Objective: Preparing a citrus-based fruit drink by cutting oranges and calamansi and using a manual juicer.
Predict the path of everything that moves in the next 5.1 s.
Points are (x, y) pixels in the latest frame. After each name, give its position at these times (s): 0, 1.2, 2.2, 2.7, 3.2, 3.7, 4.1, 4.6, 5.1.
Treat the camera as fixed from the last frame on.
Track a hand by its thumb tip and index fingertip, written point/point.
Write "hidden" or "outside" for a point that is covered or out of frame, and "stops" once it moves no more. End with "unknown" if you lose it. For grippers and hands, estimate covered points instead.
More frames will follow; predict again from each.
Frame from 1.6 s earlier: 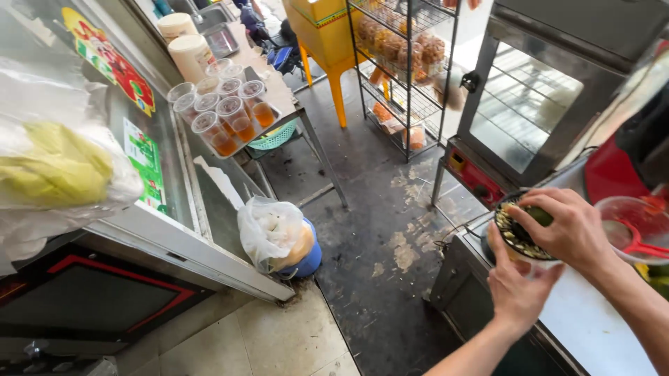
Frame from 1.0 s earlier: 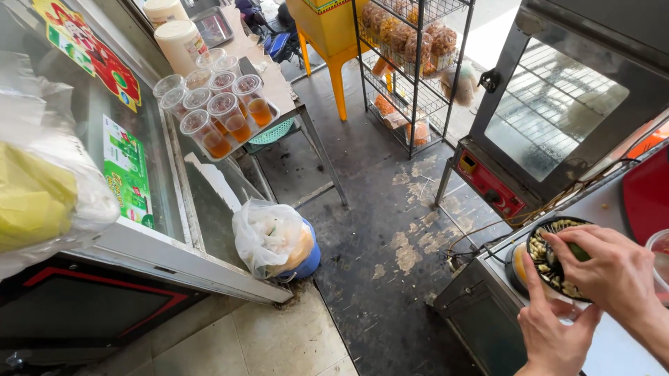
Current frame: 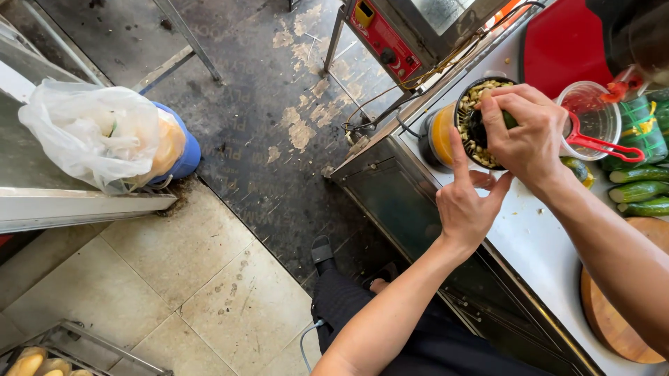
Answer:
green-skinned orange half: (506, 119) (507, 117) (548, 95) (664, 133) outside (616, 215) (582, 171) stops
green-skinned orange half: hidden hidden hidden outside outside outside outside outside (614, 137)
clear juicer jug: (460, 136) (458, 135) (466, 155) (455, 147) (445, 141) (445, 141) (445, 141) (445, 141) (449, 146)
left hand: (508, 176)/(444, 134) (504, 175)/(448, 137) (528, 179)/(465, 126) (533, 146)/(523, 89) (532, 123)/(537, 106) (659, 252)/(656, 231) outside outside (537, 203)/(504, 166)
right hand: (486, 98)/(487, 103) (485, 99)/(487, 104) (519, 86)/(532, 81) outside outside (652, 205)/(639, 186) outside outside (586, 141)/(601, 120)

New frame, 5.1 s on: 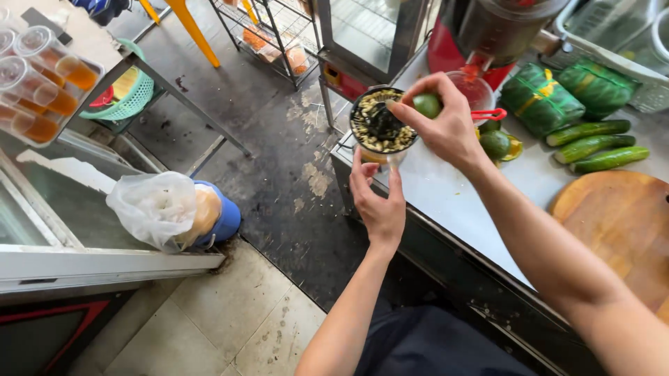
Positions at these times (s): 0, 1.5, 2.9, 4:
green-skinned orange half: (425, 106) (385, 117) (384, 117) (455, 86)
clear juicer jug: (376, 153) (383, 140) (374, 141) (370, 149)
left hand: (399, 169)/(362, 147) (389, 158)/(340, 141) (388, 157)/(340, 140) (388, 135)/(343, 118)
right hand: (395, 113)/(410, 97) (361, 107)/(365, 114) (358, 107)/(361, 110) (472, 42)/(448, 43)

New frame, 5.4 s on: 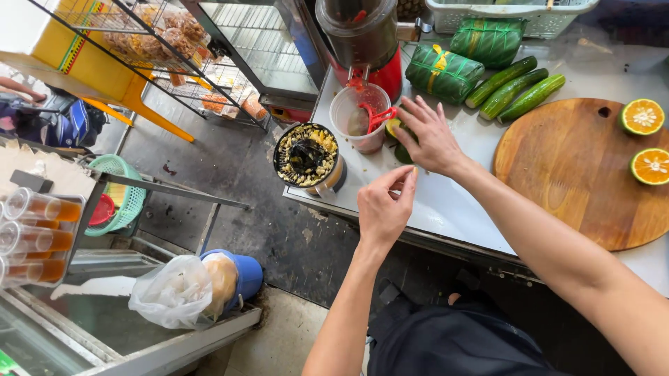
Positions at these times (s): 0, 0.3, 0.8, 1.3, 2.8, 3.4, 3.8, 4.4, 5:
green-skinned orange half: (651, 166) (651, 166) (594, 165) (286, 148) (296, 156) (297, 157) (292, 158) (286, 144) (461, 90)
clear juicer jug: (326, 178) (326, 178) (326, 178) (313, 184) (322, 166) (322, 166) (322, 167) (323, 175) (315, 181)
left hand: (416, 176)/(415, 169) (545, 184)/(541, 160) (605, 186)/(597, 122) (320, 192)/(277, 193) (325, 184)/(278, 187) (324, 186)/(279, 187) (324, 183)/(279, 186) (320, 180)/(277, 178) (313, 188)/(290, 175)
right hand: (400, 134)/(399, 110) (590, 97)/(582, 81) (636, 145)/(600, 138) (274, 164)/(264, 144) (278, 152)/(289, 160) (282, 155)/(287, 159) (274, 156)/(280, 160) (266, 146)/(270, 142) (468, 58)/(453, 54)

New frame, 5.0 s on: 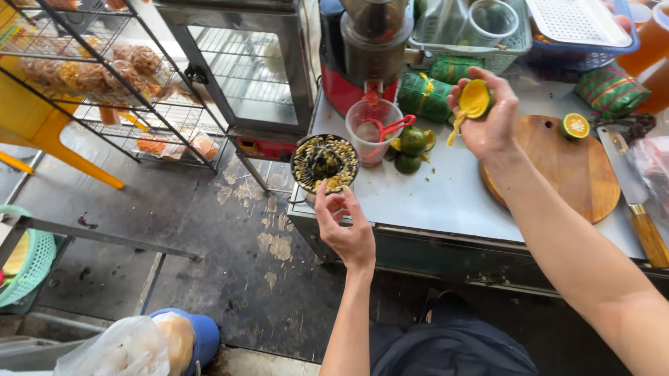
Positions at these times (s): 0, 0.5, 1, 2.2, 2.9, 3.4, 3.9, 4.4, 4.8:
green-skinned orange half: (475, 99) (415, 122) stops
black juicer strainer with reamer: (324, 164) (324, 164) (324, 164) (324, 164) (324, 164) (324, 164) (317, 170) (319, 169) (345, 139)
dark checkered cloth: (633, 126) (633, 126) (588, 141) (500, 137) (447, 177) stops
left hand: (351, 191)/(325, 180) (518, 145)/(504, 123) (634, 133)/(621, 124) (519, 122)/(521, 102) (500, 120)/(494, 106) (307, 164)/(295, 164) (294, 188)/(286, 178) (296, 188)/(287, 180) (316, 155)/(308, 145)
right hand: (486, 70)/(470, 69) (520, 98)/(519, 83) (616, 132)/(612, 137) (552, 158)/(532, 143) (496, 105)/(485, 97) (409, 162)/(393, 170) (347, 173)/(339, 160) (349, 175)/(342, 156) (380, 140)/(375, 123)

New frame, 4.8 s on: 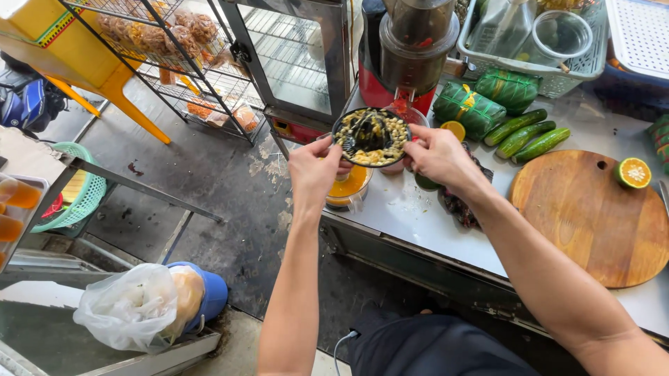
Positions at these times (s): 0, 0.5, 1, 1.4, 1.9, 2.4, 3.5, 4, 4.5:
black juicer strainer with reamer: (371, 137) (392, 124) stops
clear juicer jug: (346, 183) (346, 183) (341, 171) (336, 173) (328, 160) (360, 137) (528, 106) (516, 109) (515, 50)
left hand: (336, 149)/(332, 137) (334, 144)/(328, 137) (353, 209)/(311, 173) (352, 208)/(309, 175) (355, 208)/(312, 176) (298, 168)/(273, 149) (545, 113)/(507, 124) (532, 114)/(496, 127) (528, 59)/(509, 73)
right hand: (406, 145)/(407, 126) (396, 191)/(391, 192) (349, 190)/(348, 205) (345, 189)/(345, 206) (344, 175)/(346, 193) (406, 147)/(405, 170) (587, 113)/(575, 132) (666, 55)/(608, 84) outside

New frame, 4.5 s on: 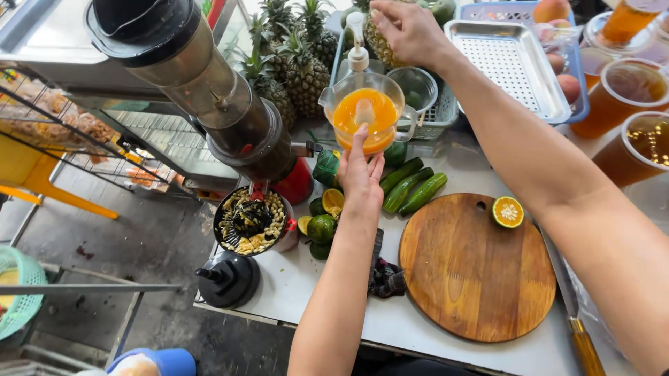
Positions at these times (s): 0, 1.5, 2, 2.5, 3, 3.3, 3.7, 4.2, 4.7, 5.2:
clear juicer jug: (364, 114) (361, 105) (360, 105) (362, 108) (362, 113) (407, 166) (455, 233) (459, 217) (470, 227) (470, 227)
clear bottle with white pump: (359, 65) (360, 63) (357, 66) (358, 67) (354, 79) stops
lidded plastic cup of tea: outside outside outside outside outside outside outside outside outside (489, 287)
left hand: (360, 134)/(361, 139) (359, 115)/(356, 133) (359, 116)/(357, 132) (359, 118)/(356, 133) (359, 118)/(353, 135) (391, 179)/(387, 186) (432, 248)/(434, 247) (437, 220)/(420, 214) (475, 239)/(448, 207) (513, 327)/(498, 276)
right hand: (377, 18)/(373, 11) (350, 20)/(349, 18) (353, 36)/(351, 33) (354, 40)/(351, 37) (461, 31)/(449, 32) (650, 121)/(633, 117) outside unknown

